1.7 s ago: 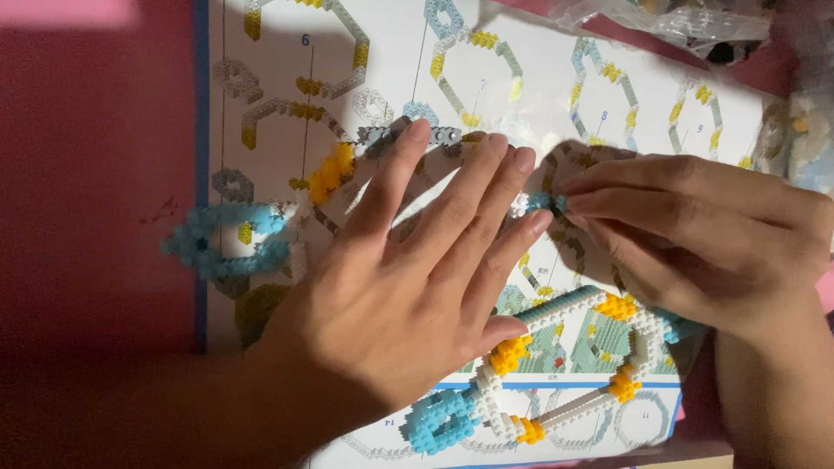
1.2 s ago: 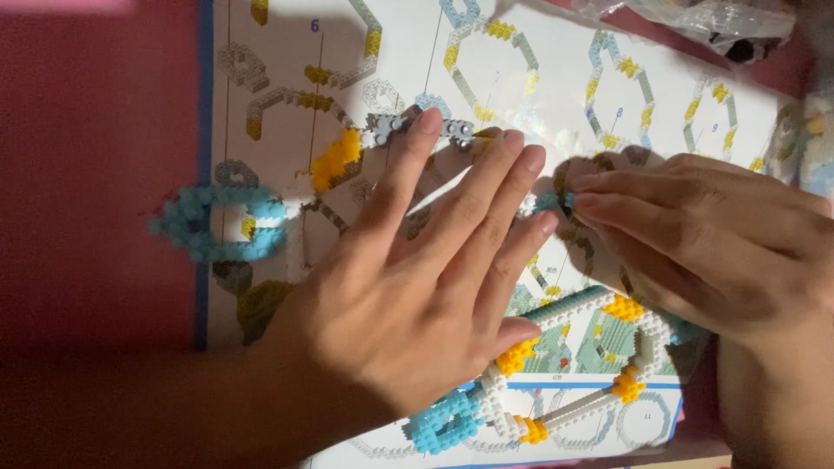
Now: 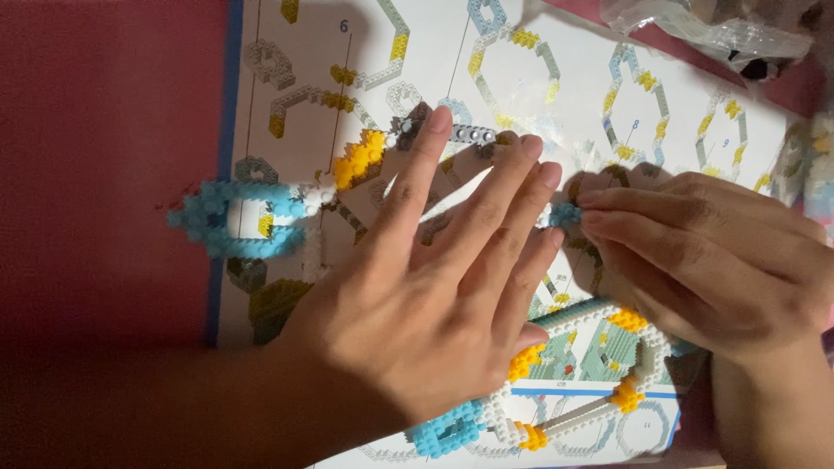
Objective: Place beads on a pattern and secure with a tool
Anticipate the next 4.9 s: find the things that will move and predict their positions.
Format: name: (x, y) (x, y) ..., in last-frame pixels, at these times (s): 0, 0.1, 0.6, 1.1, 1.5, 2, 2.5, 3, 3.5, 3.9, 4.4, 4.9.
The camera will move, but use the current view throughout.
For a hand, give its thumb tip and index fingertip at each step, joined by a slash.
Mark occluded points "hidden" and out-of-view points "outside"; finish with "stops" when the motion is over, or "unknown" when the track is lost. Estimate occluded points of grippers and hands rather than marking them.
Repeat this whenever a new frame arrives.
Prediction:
left hand: (573, 316)/(561, 222) (573, 319)/(560, 226) (581, 326)/(561, 222) (573, 279)/(556, 215) (560, 335)/(563, 227) (587, 305)/(547, 233) (588, 334)/(547, 240) (583, 347)/(582, 210) (592, 322)/(579, 199) (585, 350)/(582, 209) (592, 333)/(570, 213) (595, 314)/(551, 221)
right hand: (586, 224)/(598, 218) (586, 223)/(598, 218) (575, 227)/(597, 218) (587, 234)/(598, 216) (591, 240)/(599, 216) (598, 223)/(596, 210) (600, 215)/(590, 208) (590, 216)/(596, 208) (578, 214)/(606, 202) (588, 229)/(601, 218) (589, 203)/(600, 218) (594, 215)/(598, 215)

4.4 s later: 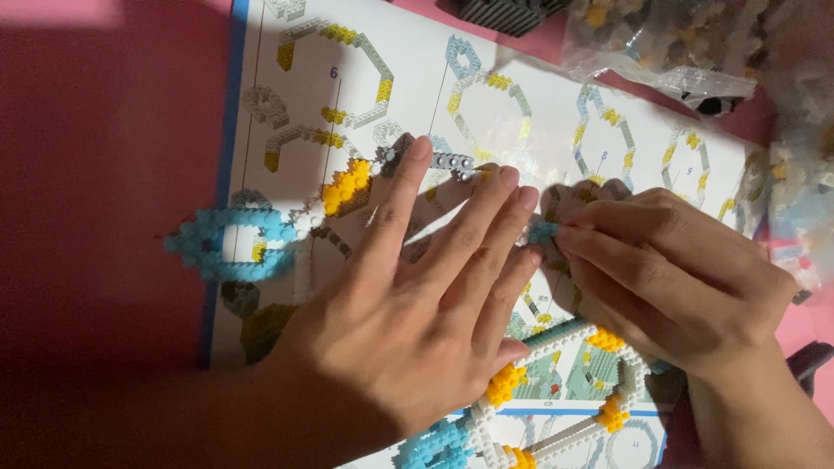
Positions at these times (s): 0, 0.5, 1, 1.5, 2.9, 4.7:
open brick ring with one blue loop: (361, 203) (362, 200) (359, 204) (359, 208) (339, 202) (409, 211)
left hand: (562, 351)/(539, 239) (566, 333)/(524, 246) (559, 362)/(544, 233) (545, 362)/(556, 236) (533, 348)/(549, 240) (543, 329)/(575, 231)
right hand: (560, 228)/(571, 242) (563, 241)/(567, 240) (555, 249)/(563, 238) (587, 262)/(575, 245) (688, 260)/(661, 277) (822, 318)/(821, 305)

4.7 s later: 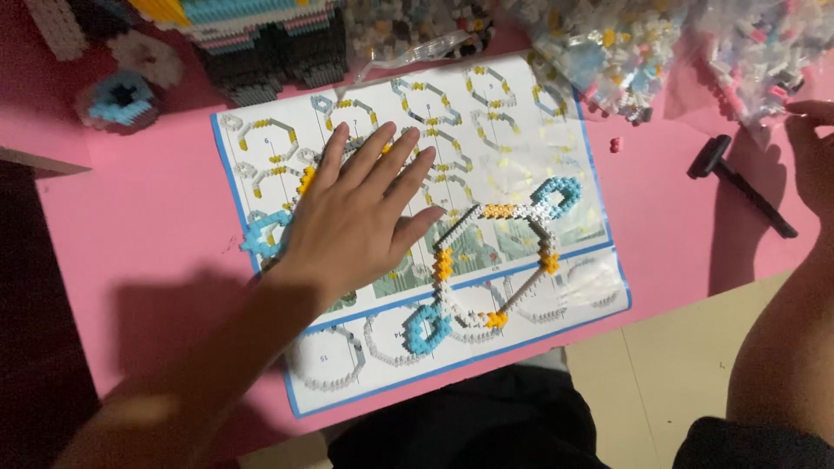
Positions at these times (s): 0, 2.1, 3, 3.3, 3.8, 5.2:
open brick ring with one blue loop: (308, 182) (267, 192) (224, 230) (220, 232) (227, 240) (247, 220)
long light blue brick: hidden (720, 167) (488, 166) (411, 166) hidden (386, 180)
left hand: (440, 216)/(434, 146) (307, 275)/(303, 239) (343, 171)/(344, 158) (353, 179)/(349, 162) (365, 208)/(362, 178) (369, 197)/(373, 195)
right hand: (797, 117)/(787, 107) (694, 169)/(672, 181) (414, 171)/(394, 160) (416, 174)/(402, 161) (415, 168)/(401, 160) (407, 169)/(391, 169)

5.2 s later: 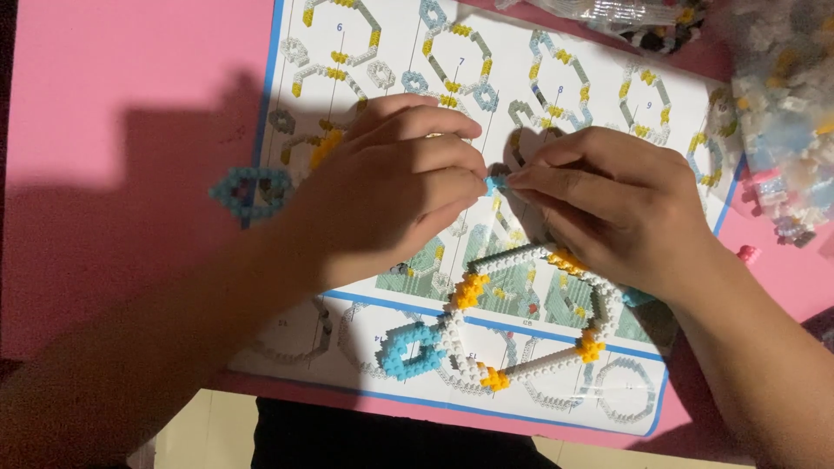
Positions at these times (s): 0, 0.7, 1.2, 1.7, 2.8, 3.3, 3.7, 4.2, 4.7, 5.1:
open brick ring with one blue loop: (326, 147) (330, 143) (324, 145) (320, 146) (320, 149) (327, 151) (331, 157) (322, 165) (316, 174) (332, 198)
long light blue brick: (503, 184) (502, 183) (498, 186) (496, 185) (493, 186) (499, 191) (503, 193) (518, 187) (514, 198) (525, 236)
left hand: (469, 191)/(477, 191) (465, 202)/(488, 186) (458, 202)/(479, 189) (455, 203)/(478, 192) (457, 204)/(477, 193) (457, 213)/(482, 196) (463, 209)/(486, 202) (466, 208)/(492, 199) (462, 229)/(486, 212) (470, 253)/(491, 243)
right hand: (535, 186)/(516, 176) (527, 197)/(518, 181) (523, 188)/(514, 182) (525, 182)/(511, 182) (516, 192)/(506, 181) (525, 213)/(512, 194) (533, 212)/(515, 186) (613, 144)/(563, 139) (596, 150)/(583, 150) (625, 193)/(640, 236)

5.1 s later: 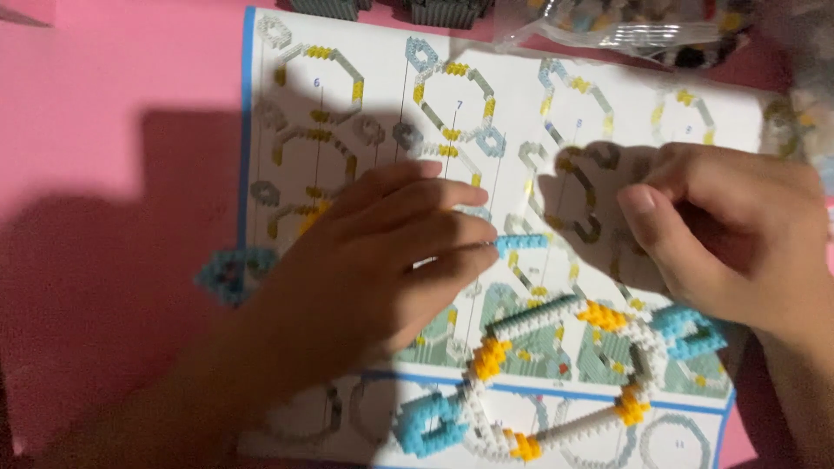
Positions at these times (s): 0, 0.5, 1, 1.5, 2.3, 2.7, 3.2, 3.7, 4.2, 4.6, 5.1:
open brick ring with one blue loop: (315, 219) (320, 246) (320, 265) (321, 269) (322, 270) (321, 270) (322, 266) (326, 259) (319, 203) (312, 200) (351, 189)
long light blue brick: (524, 242) (524, 265) (525, 282) (523, 286) (525, 287) (524, 287) (524, 283) (528, 280) (519, 228) (542, 204) (577, 193)
left hand: (467, 263)/(487, 253) (493, 301)/(494, 288) (507, 302)/(489, 308) (503, 312)/(491, 314) (501, 308)/(492, 310) (504, 306)/(492, 311) (504, 310)/(496, 304) (499, 299)/(501, 289) (464, 229)/(485, 226) (496, 215)/(502, 211) (497, 198)/(539, 194)
right hand: (634, 186)/(654, 231) (680, 226)/(688, 304) (659, 277)/(641, 281) (610, 318)/(599, 252) (615, 298)/(591, 249) (635, 295)/(593, 251) (634, 308)/(593, 250) (615, 285)/(586, 257) (577, 198)/(572, 195) (623, 236)/(596, 213) outside

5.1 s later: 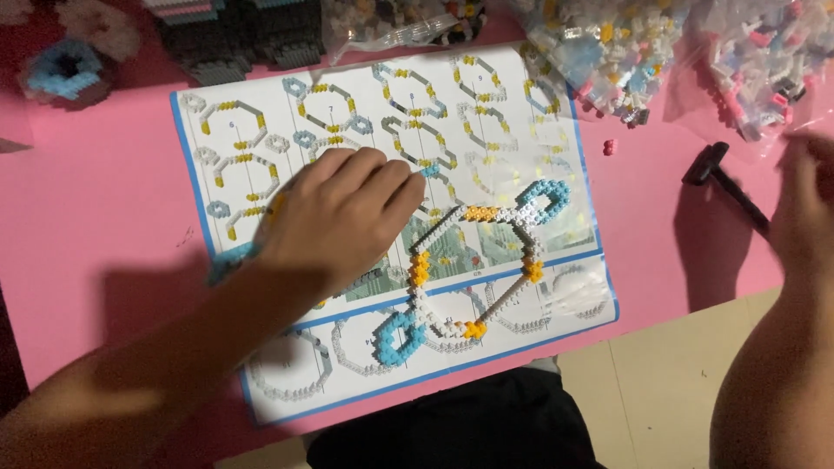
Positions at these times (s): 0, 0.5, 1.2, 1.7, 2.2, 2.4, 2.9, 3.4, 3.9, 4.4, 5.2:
open brick ring with one blue loop: (271, 224) (282, 201) (286, 199) (290, 200) (292, 203) (295, 201) (290, 205) (293, 204) (295, 205) (289, 205) (292, 212)
clear bag of dark mixed bricks: (401, 23) (401, 23) (401, 23) outside outside outside outside outside outside stops
left hand: (383, 195)/(405, 180) (388, 193)/(408, 173) (402, 171)/(404, 172) (403, 175)/(405, 177) (397, 172)/(405, 179) (399, 172)/(407, 181) (397, 173)/(405, 182) (400, 175)/(407, 181) (400, 175)/(408, 181) (396, 176)/(403, 184) (404, 191)/(405, 186)

